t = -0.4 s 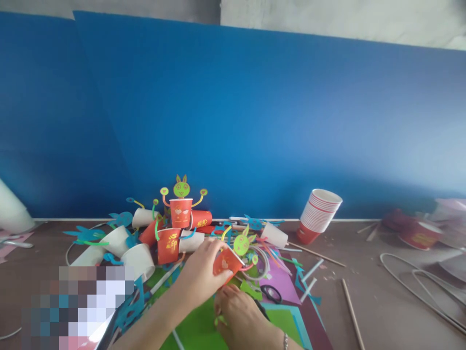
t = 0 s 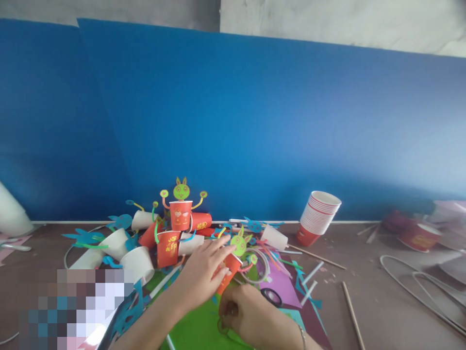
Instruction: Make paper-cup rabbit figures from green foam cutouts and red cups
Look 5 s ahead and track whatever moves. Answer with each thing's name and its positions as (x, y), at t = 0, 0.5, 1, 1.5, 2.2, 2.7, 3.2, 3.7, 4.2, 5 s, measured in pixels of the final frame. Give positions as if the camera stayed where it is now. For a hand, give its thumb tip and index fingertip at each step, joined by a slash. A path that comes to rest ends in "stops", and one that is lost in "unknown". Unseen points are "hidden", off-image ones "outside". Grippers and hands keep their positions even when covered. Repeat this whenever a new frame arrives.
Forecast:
red cup rabbit figure with green foam head and arms: (228, 270) (208, 272) (183, 279) stops
small round green foam cutout: (223, 325) (233, 277) hidden hidden hidden hidden (216, 257) (220, 262) (225, 262) (234, 263)
left hand: (223, 267)/(236, 254) (200, 261)/(212, 249) (229, 264)/(233, 266) (232, 279)/(238, 248) (231, 264)/(231, 269) (231, 267)/(232, 276) (220, 241)/(226, 251) (221, 242)/(228, 248) (231, 250)/(242, 266) (233, 262)/(232, 270)
right hand: (232, 325)/(218, 327) (237, 275)/(232, 272) (244, 269)/(241, 272) (244, 261)/(242, 266) (241, 265)/(235, 271) (237, 263)/(239, 273) (245, 263)/(242, 265) (245, 264)/(241, 269) (240, 269)/(235, 266) (240, 260)/(239, 267)

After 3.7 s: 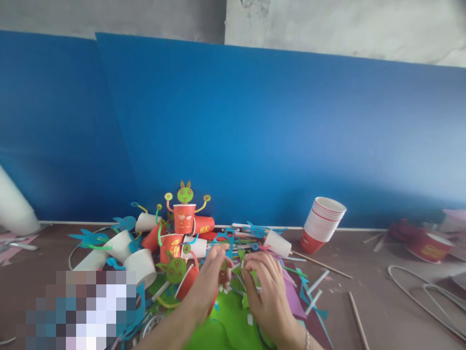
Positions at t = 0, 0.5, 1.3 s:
small round green foam cutout: (224, 266) (229, 267) (237, 268)
left hand: (224, 247)/(231, 253) (235, 254)/(246, 271) (236, 267)/(236, 276)

